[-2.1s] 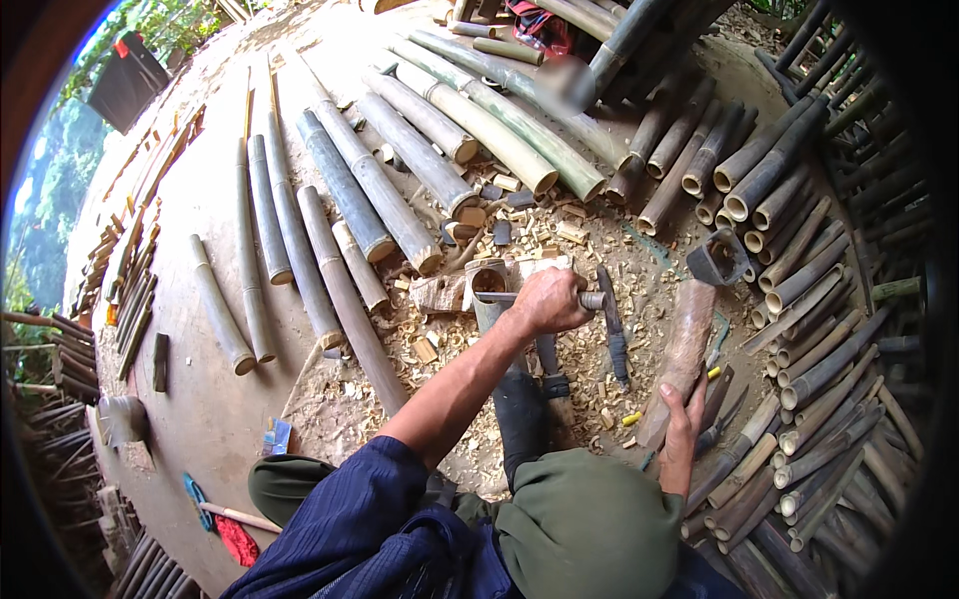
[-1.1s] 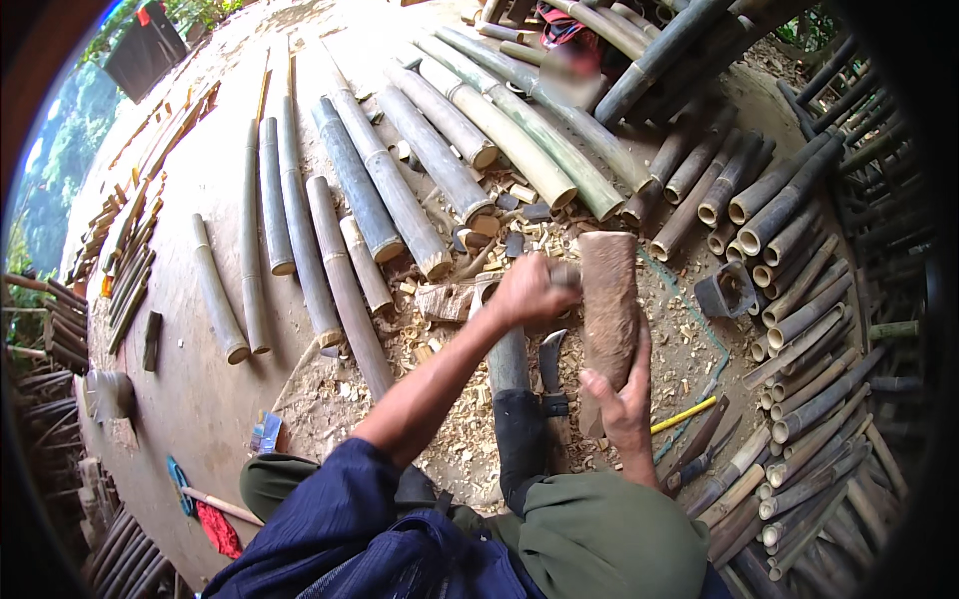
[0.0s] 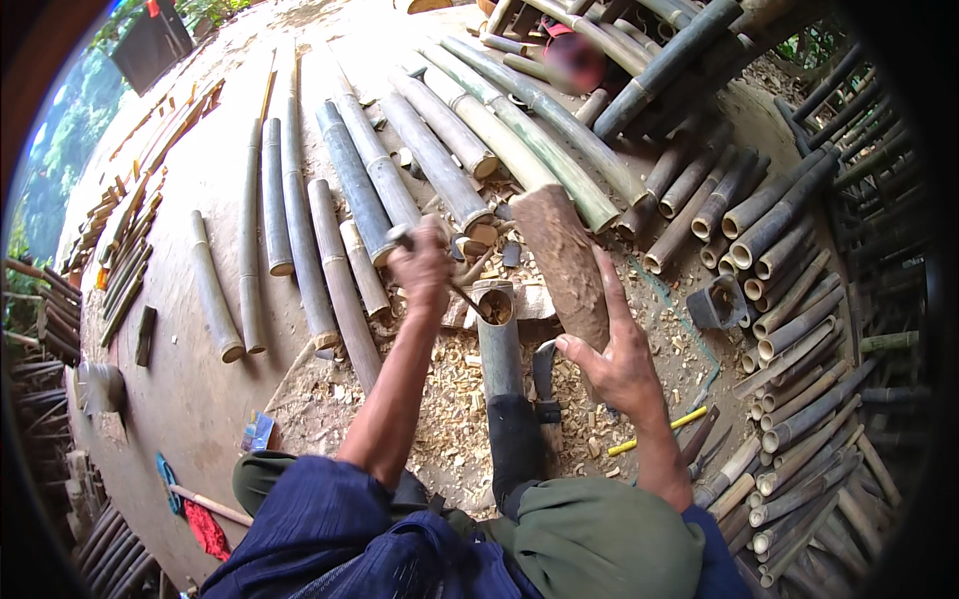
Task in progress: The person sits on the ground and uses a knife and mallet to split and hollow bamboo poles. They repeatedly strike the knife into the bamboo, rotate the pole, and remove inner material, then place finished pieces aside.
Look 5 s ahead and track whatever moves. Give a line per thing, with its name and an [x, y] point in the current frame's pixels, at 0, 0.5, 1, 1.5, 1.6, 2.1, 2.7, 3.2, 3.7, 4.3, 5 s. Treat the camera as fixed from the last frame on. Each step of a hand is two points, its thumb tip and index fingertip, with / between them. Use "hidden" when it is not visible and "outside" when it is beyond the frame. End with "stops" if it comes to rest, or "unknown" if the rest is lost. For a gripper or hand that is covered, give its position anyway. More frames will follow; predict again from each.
wooden club mallet: [569, 277] [596, 314] [601, 318] hidden hidden hidden [756, 303] hidden hidden hidden hidden
metal chisel: [437, 276] [457, 397] stops
long grey-brown bamboo pole: [340, 288] [340, 288] [317, 288] [350, 181] [409, 164] [517, 185] [542, 167] [491, 173] [544, 219] [564, 228] [570, 248]
left hand: [445, 229]/[448, 243] [409, 355]/[385, 344] [372, 344]/[357, 329] [421, 232]/[410, 187] [470, 233]/[452, 177] [534, 279]/[527, 220] [572, 252]/[554, 170] unknown
right hand: [565, 340]/[606, 248] [569, 348]/[609, 308] [582, 360]/[621, 325] unknown

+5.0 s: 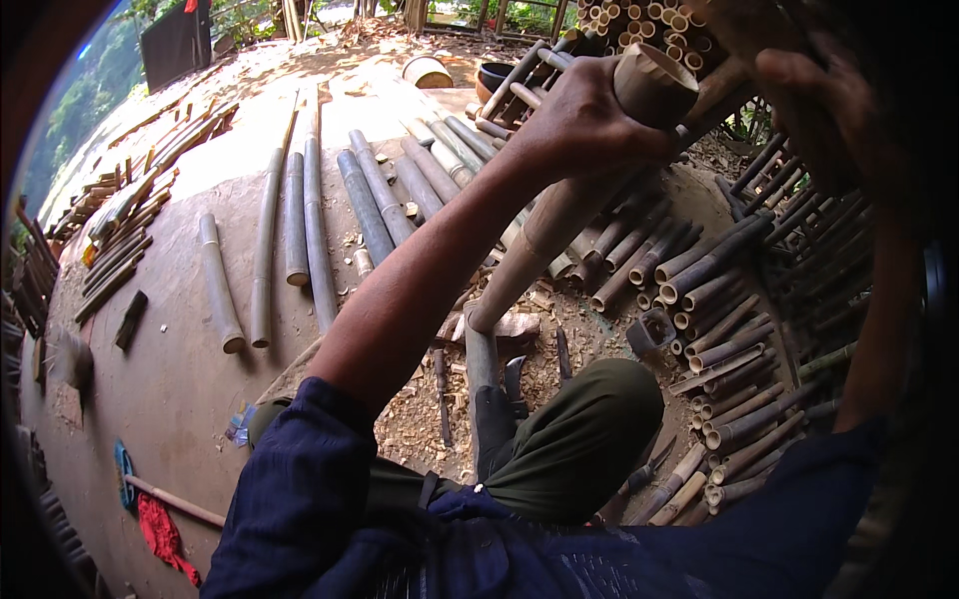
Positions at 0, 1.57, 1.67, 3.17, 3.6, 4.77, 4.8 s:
wooden club mallet: [772, 60] [716, 106] [707, 121] [585, 391] stops
long grey-brown bamboo pole: [551, 225] [510, 244] [484, 231] hidden [433, 293] [403, 260] [395, 260]
mottled brown bamboo pole: hidden hidden hidden [630, 234] [612, 246] [604, 275] [600, 275]
left hand: [671, 157]/[655, 115] [596, 170]/[576, 116] [519, 160]/[502, 122] unknown
right hand: [769, 73]/outside [723, 144]/[715, 46] [713, 185]/[718, 106] [609, 274]/[618, 260] [610, 263]/[599, 270] [570, 317]/[589, 317] [566, 319]/[584, 317]

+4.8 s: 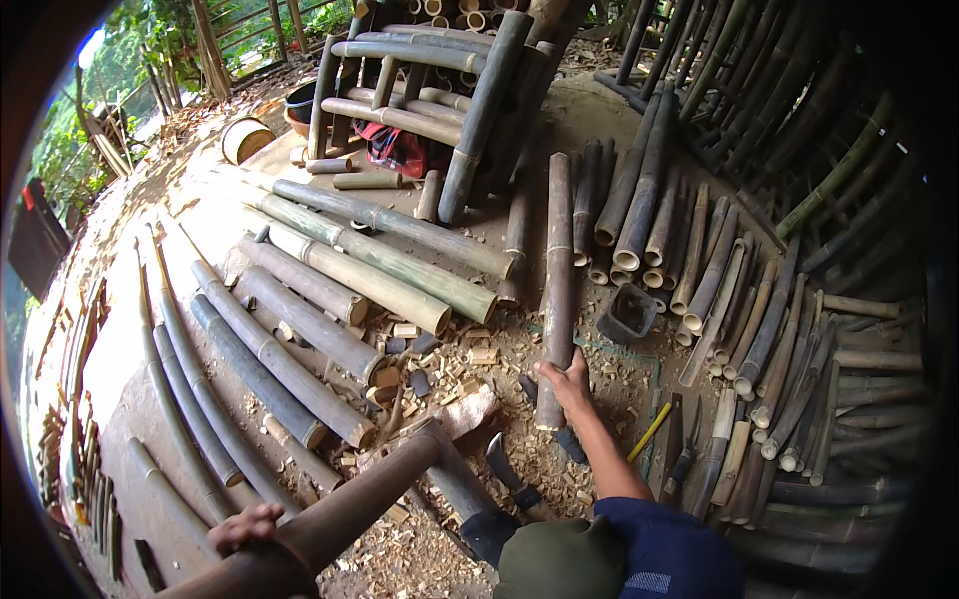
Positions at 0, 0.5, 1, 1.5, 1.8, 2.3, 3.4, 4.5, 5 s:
long grey-brown bamboo pole: [292, 551] [333, 554] [344, 572] [310, 523] [335, 568] [281, 515] [354, 553] stops
mottled brown bamboo pole: [557, 288] [575, 358] [586, 343] [605, 343] [612, 345] [602, 348] [589, 384] [352, 442] outside
left hand: [302, 592]/[245, 536] [342, 590]/[280, 534] outside/[276, 548] [278, 538]/[242, 481] outside/[258, 552] [239, 554]/[216, 503] [312, 526]/[301, 536] [452, 432]/[378, 345] [461, 481]/[441, 427]
right hand: [541, 364]/[561, 345] [562, 439]/[593, 414] [570, 430]/[605, 406] [611, 447]/[635, 418] [539, 350]/[551, 330] [613, 417]/[643, 400] [614, 445]/[609, 418] [443, 452]/[421, 412] [452, 408]/[427, 367]

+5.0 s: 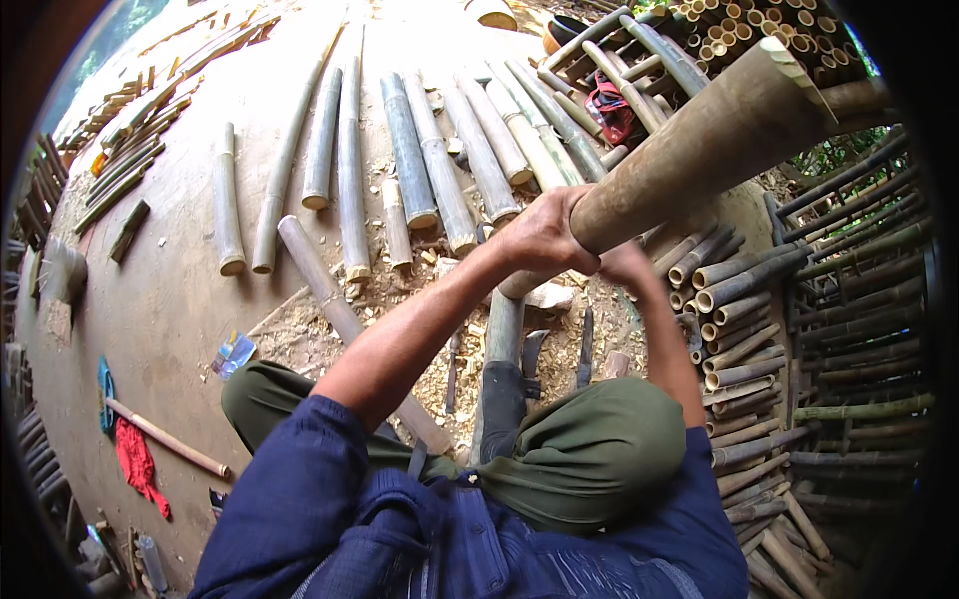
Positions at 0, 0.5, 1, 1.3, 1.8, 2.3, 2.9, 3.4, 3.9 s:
mottled brown bamboo pole: [599, 217] [611, 109] [639, 221] [656, 263] [686, 228] [685, 209] stops
brown bamboo pole with pale ring: [652, 232] [652, 232] [652, 232] [652, 232] [652, 232] [652, 232] [692, 222] [697, 203] [697, 203]
short dark grey bamboo pole: [704, 258] [704, 258] [704, 258] [704, 258] [704, 258] [704, 258] [704, 258] [722, 266] [704, 254]
left hand: [598, 264]/[612, 224] [653, 157]/[625, 124] [574, 218]/[566, 209] [538, 266]/[534, 251] [531, 276]/[522, 264] [531, 283]/[521, 273] stops
right hand: [576, 249]/[576, 217] [760, 179]/[733, 151] [559, 343]/[574, 322] [579, 364]/[589, 353] [644, 263]/[668, 273] [617, 276]/[628, 267] [673, 271]/[662, 270] [679, 276]/[695, 294] [684, 268]/[677, 276]

